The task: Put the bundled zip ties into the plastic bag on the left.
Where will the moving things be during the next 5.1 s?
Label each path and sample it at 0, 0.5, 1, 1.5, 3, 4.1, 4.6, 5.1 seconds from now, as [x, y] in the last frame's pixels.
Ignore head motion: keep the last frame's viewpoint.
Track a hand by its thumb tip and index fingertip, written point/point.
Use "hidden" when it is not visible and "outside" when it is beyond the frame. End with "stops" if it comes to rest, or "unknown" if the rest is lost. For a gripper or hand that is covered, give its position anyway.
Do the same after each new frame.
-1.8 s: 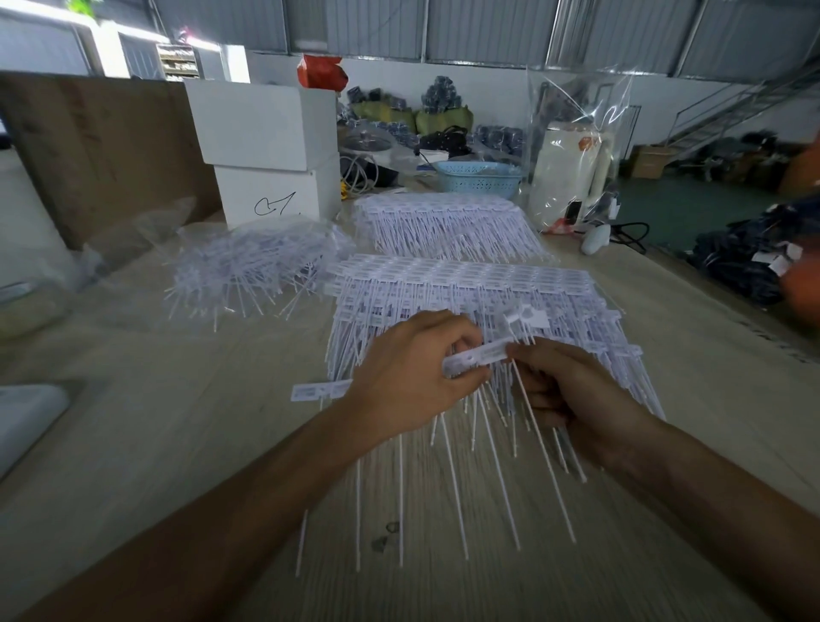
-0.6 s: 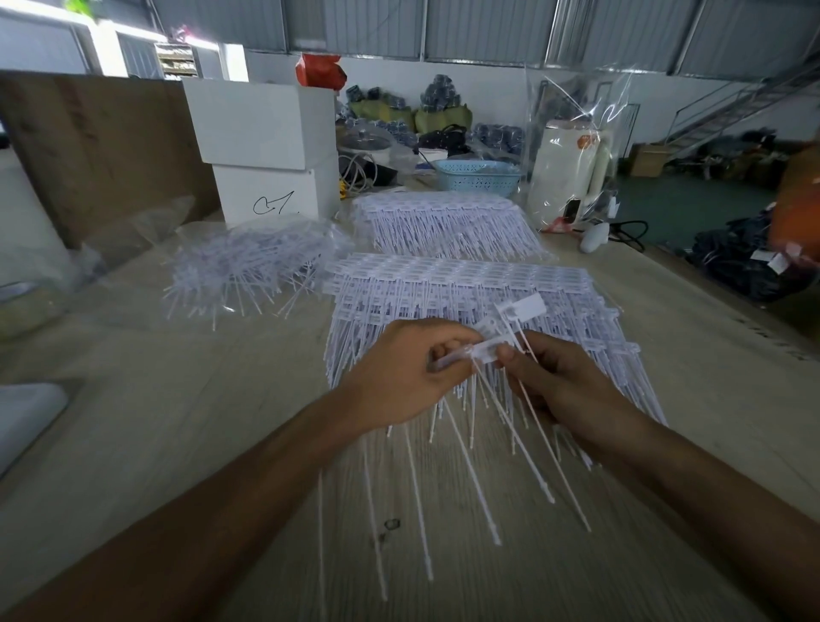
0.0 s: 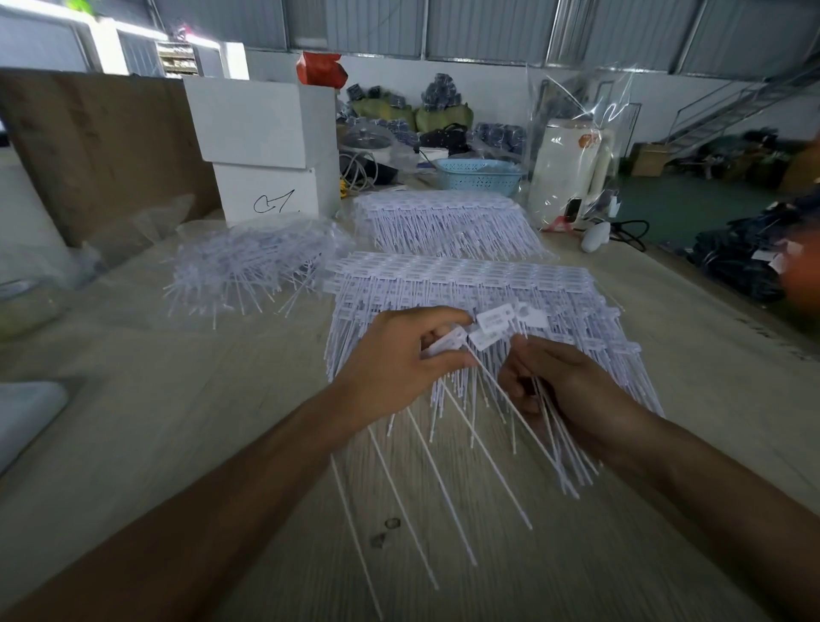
strip of white zip ties: [433, 349] [437, 365] [444, 359] [448, 356] [421, 347] [450, 351] [462, 346] [459, 353]
bundle of white zip ties: [536, 382] [535, 385] [540, 380] [538, 375] [531, 388] [547, 371] [542, 365] [544, 361]
left hand: [476, 358]/[471, 326] [495, 374]/[486, 345] [485, 381]/[494, 325] [468, 347]/[469, 345] [454, 326]/[467, 318] [483, 366]/[485, 322] [467, 341]/[477, 329] [462, 347]/[466, 351]
right hand: [511, 335]/[522, 375] [494, 344]/[515, 381] [507, 341]/[513, 368] [502, 350]/[500, 378] [500, 352]/[501, 385] [512, 336]/[541, 363] [501, 350]/[523, 372] [505, 349]/[522, 366]

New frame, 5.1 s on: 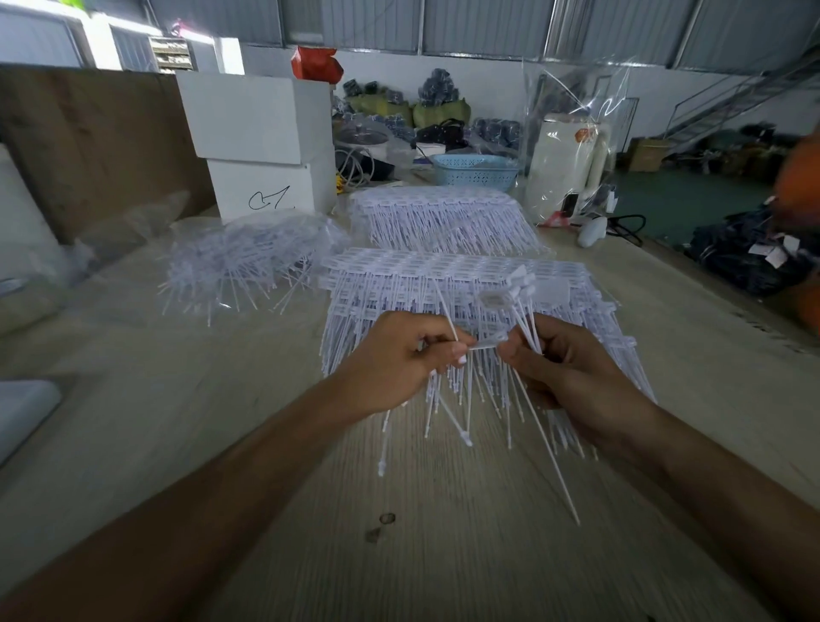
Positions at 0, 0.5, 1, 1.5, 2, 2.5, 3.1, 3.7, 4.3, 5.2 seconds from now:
strip of white zip ties: [455, 349] [435, 350] [446, 343] [438, 343] [433, 335] [444, 345] [455, 350] [470, 347] [463, 339] [426, 325]
bundle of white zip ties: [539, 357] [531, 357] [534, 356] [531, 366] [528, 382] [526, 380] [536, 367] [539, 356] [538, 356] [524, 375]
left hand: [457, 343]/[462, 347] [443, 329]/[454, 332] [470, 343]/[475, 331] [460, 332]/[462, 329] [469, 348]/[456, 311] [474, 363]/[471, 329] [464, 366]/[475, 324] [475, 342]/[445, 366] [474, 346]/[473, 341] [455, 326]/[463, 311]
right hand: [500, 344]/[518, 361] [496, 344]/[500, 363] [501, 335]/[496, 351] [499, 337]/[504, 370] [499, 339]/[520, 379] [492, 342]/[487, 375] [495, 348]/[528, 365] [499, 341]/[508, 365] [502, 332]/[500, 353] [502, 340]/[511, 368]

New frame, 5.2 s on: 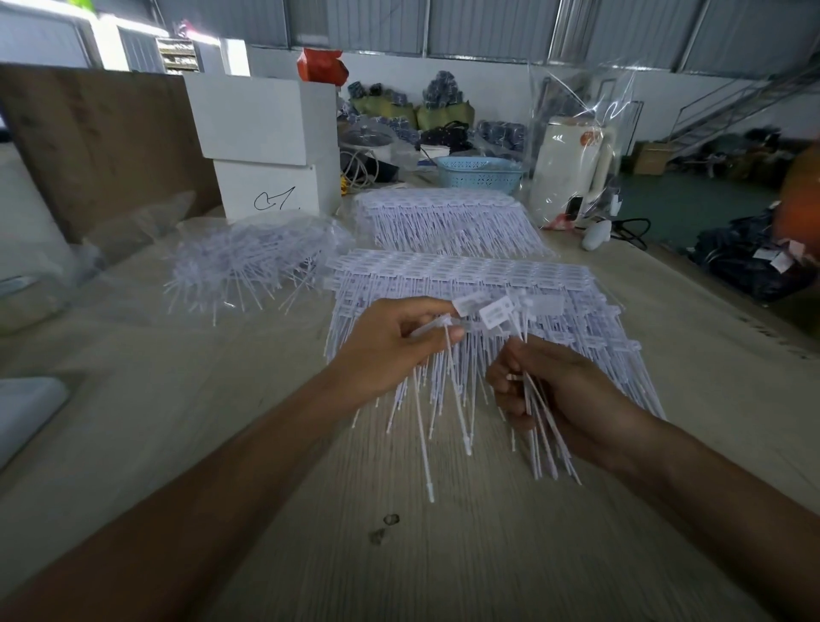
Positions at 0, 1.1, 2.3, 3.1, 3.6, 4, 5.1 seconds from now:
strip of white zip ties: [430, 327] [465, 352] [474, 338] [479, 337] [447, 319] [473, 349] hidden
left hand: [460, 328]/[468, 313] [487, 372]/[489, 350] [462, 331]/[463, 364] [463, 334]/[481, 340] [442, 314]/[464, 302] [469, 340]/[480, 331] [363, 297]/[374, 279]
right hand: [507, 342]/[515, 370] [493, 352]/[515, 376] [499, 344]/[520, 367] [500, 343]/[530, 365] [501, 344]/[533, 367] [498, 342]/[508, 370] [507, 329]/[511, 360]

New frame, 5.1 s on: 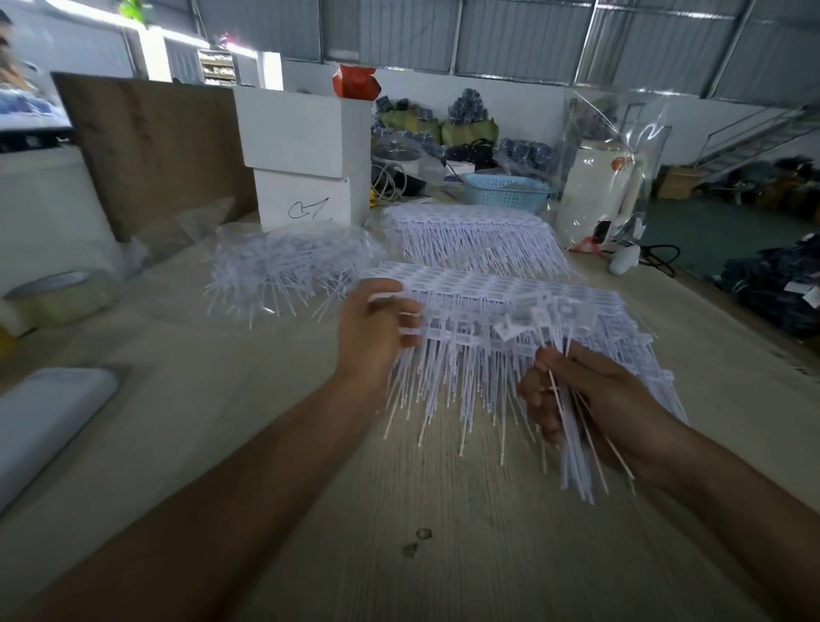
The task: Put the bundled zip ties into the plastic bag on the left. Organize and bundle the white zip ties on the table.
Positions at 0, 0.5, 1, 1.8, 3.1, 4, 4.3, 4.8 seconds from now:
bundle of white zip ties: [561, 382] [377, 359] [305, 259] hidden hidden hidden hidden hidden
clear plastic bag of zip ties: [288, 267] [277, 257] [240, 252] [244, 259] [308, 255] stops
long strip of white zip ties: hidden hidden hidden hidden hidden [478, 283] [477, 272] [473, 243]
left hand: [395, 309]/[406, 292] [273, 256]/[284, 252] [259, 225]/[261, 212] [247, 240]/[261, 233] [380, 295]/[367, 309] [368, 268]/[368, 249] [365, 251]/[363, 234] [333, 222]/[328, 206]
right hand: [539, 349]/[542, 380] [341, 341]/[329, 347] [296, 240]/[284, 240] [304, 297]/[309, 299] [636, 326]/[642, 338] [609, 301]/[600, 294] [606, 308]/[596, 297] [620, 271]/[613, 254]

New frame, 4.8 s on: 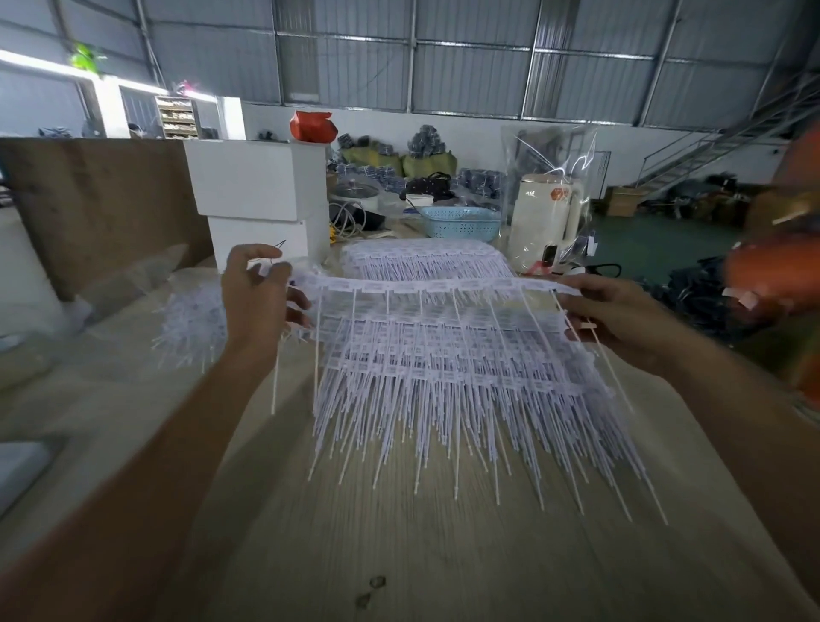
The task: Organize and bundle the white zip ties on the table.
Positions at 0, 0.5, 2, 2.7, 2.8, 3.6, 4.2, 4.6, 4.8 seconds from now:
long strip of white zip ties: [420, 285] [409, 384] [369, 409] [368, 414] [369, 409] [360, 404] [359, 397] stops
small bunch of white zip ties: hidden hidden hidden [568, 379] [536, 388] [521, 415] [526, 427] [521, 423] [525, 419]
left hand: [284, 273]/[279, 258] [318, 316]/[315, 329] [493, 388]/[489, 371] [505, 395]/[495, 386] [500, 391]/[497, 369] [474, 378]/[475, 360] [480, 378]/[481, 361] [459, 376]/[463, 350] [463, 378]/[464, 357]
right hand: [557, 302]/[549, 288] [529, 370]/[515, 368] [506, 369]/[508, 369] [538, 345]/[533, 354] [519, 351]/[506, 347] [493, 369]/[485, 384] [481, 371]/[486, 389] [491, 359]/[482, 382] [493, 357]/[495, 391]

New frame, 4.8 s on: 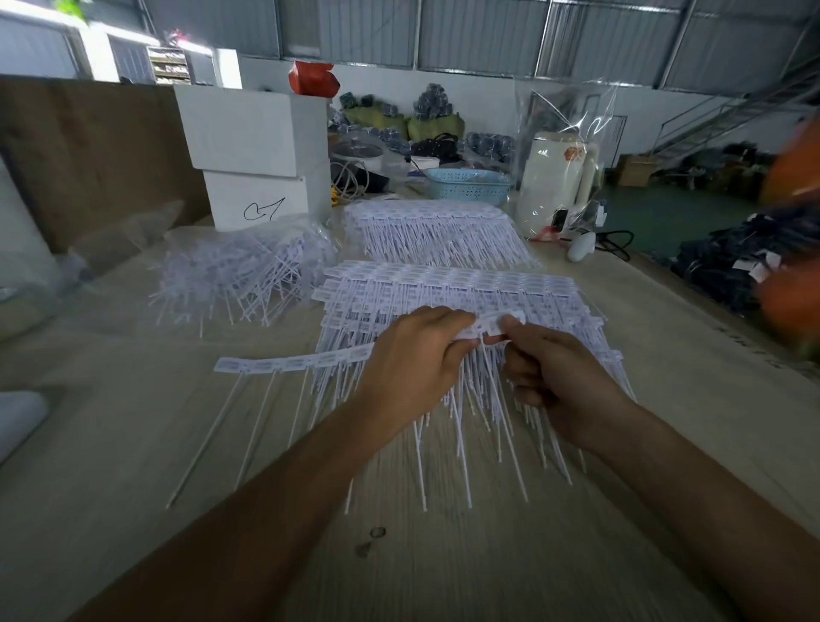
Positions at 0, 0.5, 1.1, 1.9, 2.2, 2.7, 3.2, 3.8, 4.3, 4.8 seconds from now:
long strip of white zip ties: [365, 351] [363, 369] [365, 354] [369, 352] [364, 358] [370, 358] [369, 359] [369, 355] [375, 347] [376, 345]
small bunch of white zip ties: [530, 378] [527, 369] [528, 369] [536, 373] [520, 379] [526, 382] [523, 375] [527, 378] [552, 386] [519, 390]
left hand: [468, 337]/[469, 315] [472, 332]/[475, 346] [477, 344]/[479, 318] [480, 339]/[484, 314] [481, 335]/[487, 311] [468, 343]/[467, 321] [466, 335]/[470, 336] [470, 347]/[477, 329] [473, 353]/[479, 330] [477, 351]/[473, 326]
right hand: [500, 315]/[501, 349] [508, 316]/[494, 343] [508, 319]/[499, 346] [518, 326]/[511, 348] [495, 312]/[490, 355] [498, 313]/[489, 350] [496, 322]/[501, 356] [497, 324]/[504, 363] [536, 315]/[543, 343] [477, 333]/[503, 360]

